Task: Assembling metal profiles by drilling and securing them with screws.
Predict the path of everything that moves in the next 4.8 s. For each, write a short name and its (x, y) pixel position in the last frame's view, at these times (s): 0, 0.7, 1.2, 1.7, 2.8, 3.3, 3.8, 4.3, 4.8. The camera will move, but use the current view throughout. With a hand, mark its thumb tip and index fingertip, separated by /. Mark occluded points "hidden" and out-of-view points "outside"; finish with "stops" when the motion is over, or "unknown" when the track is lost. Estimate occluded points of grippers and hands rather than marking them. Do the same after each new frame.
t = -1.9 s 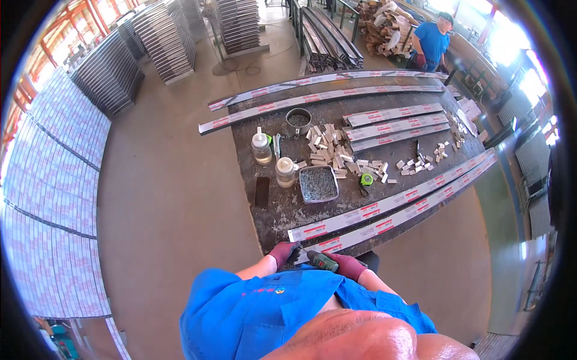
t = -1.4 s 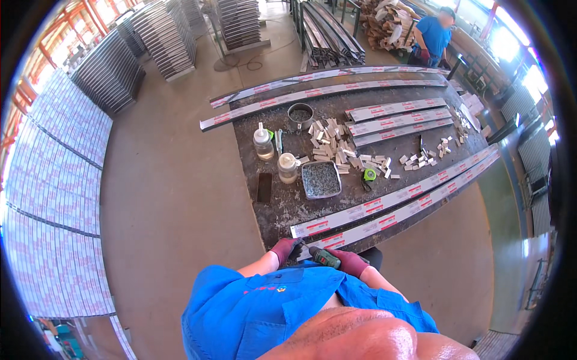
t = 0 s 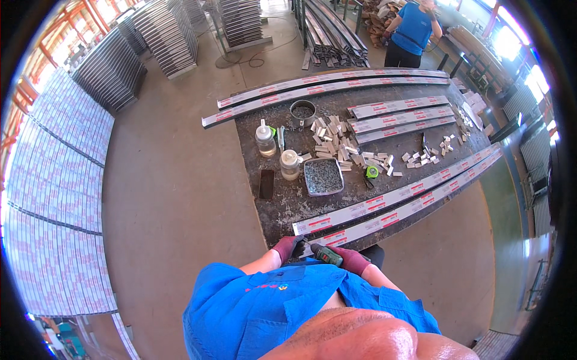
green and black cordless drill: (327, 255) (327, 255) (326, 254) (326, 254) (328, 253) (328, 254) (328, 252) (335, 259) (359, 249)
left hand: (303, 236)/(305, 241) (303, 236)/(305, 241) (302, 236)/(305, 241) (302, 236)/(304, 241) (301, 232)/(304, 239) (302, 233)/(306, 239) (302, 231)/(306, 238) (312, 229)/(317, 236) (242, 205)/(250, 203)
right hand: (330, 267)/(329, 246) (330, 267)/(328, 246) (330, 267)/(328, 247) (329, 267)/(328, 246) (327, 263)/(323, 247) (329, 265)/(327, 246) (329, 266)/(329, 245) (335, 264)/(331, 250) (351, 257)/(356, 237)

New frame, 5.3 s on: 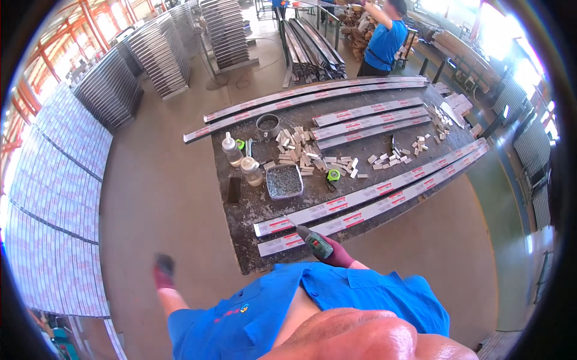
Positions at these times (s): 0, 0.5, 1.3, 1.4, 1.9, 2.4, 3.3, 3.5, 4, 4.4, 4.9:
green and black cordless drill: (316, 242) (314, 248) (299, 246) (292, 245) (266, 247) (259, 248) (284, 234) (293, 231) (308, 228) stops
left hand: (155, 256)/(162, 252) (252, 308)/(253, 308) (243, 303)/(244, 303) (236, 300)/(238, 301) (213, 289)/(216, 290) (215, 293)/(217, 294) (237, 296)/(239, 297) (220, 291)/(222, 290) (37, 292)/(33, 279) (137, 260)/(135, 254) (142, 250)/(143, 245)
right hand: (316, 246)/(311, 233) (317, 256)/(310, 240) (302, 248)/(294, 237) (296, 243)/(287, 237) (266, 260)/(263, 239) (261, 261)/(256, 240) (287, 244)/(279, 227) (295, 226)/(285, 227) (309, 228)/(300, 223) (313, 220)/(302, 222) (313, 225)/(301, 226)

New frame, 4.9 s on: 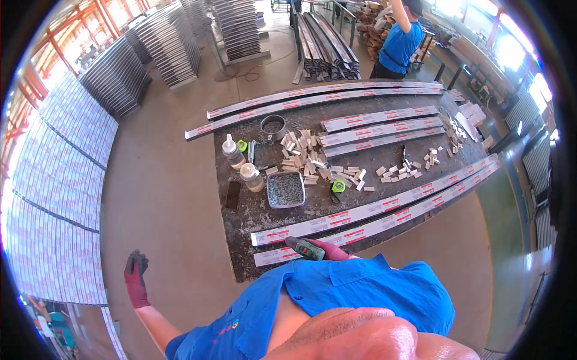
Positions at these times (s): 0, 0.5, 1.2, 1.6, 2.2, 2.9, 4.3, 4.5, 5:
left hand: (136, 258)/(137, 251) (43, 274)/(42, 250) (201, 257)/(211, 258) (224, 263)/(228, 263) (234, 267)/(233, 265) (241, 270)/(238, 266) (244, 273)/(242, 269) stops
right hand: (311, 243)/(299, 242) (312, 239)/(300, 241) (309, 240)/(298, 241) (309, 246)/(300, 241) (309, 254)/(301, 241) (308, 254)/(300, 241) (308, 256)/(301, 242) (309, 261)/(303, 243) (310, 263)/(302, 243)

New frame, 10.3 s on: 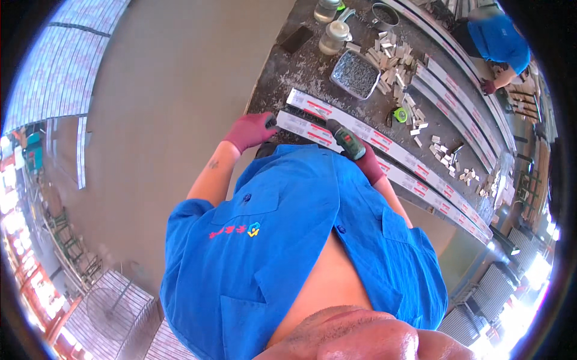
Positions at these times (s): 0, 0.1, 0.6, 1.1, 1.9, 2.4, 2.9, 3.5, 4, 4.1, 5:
green and black cordless drill: (347, 140) (342, 136) (321, 117) (316, 115) (315, 114) (313, 112) (306, 111) (295, 112) (296, 113) (296, 114) (295, 109)
left hand: (276, 130)/(269, 119) (280, 128)/(270, 116) (291, 114)/(280, 109) (295, 112)/(288, 113) stops
right hand: (341, 156)/(345, 132) (339, 153)/(340, 129) (323, 130)/(322, 112) (319, 123)/(319, 108) (317, 122)/(317, 108) (315, 120)/(314, 103) (308, 117)/(308, 103) (301, 114)/(305, 108) (306, 114)/(305, 107) (306, 114)/(306, 108) (304, 110)/(307, 106)

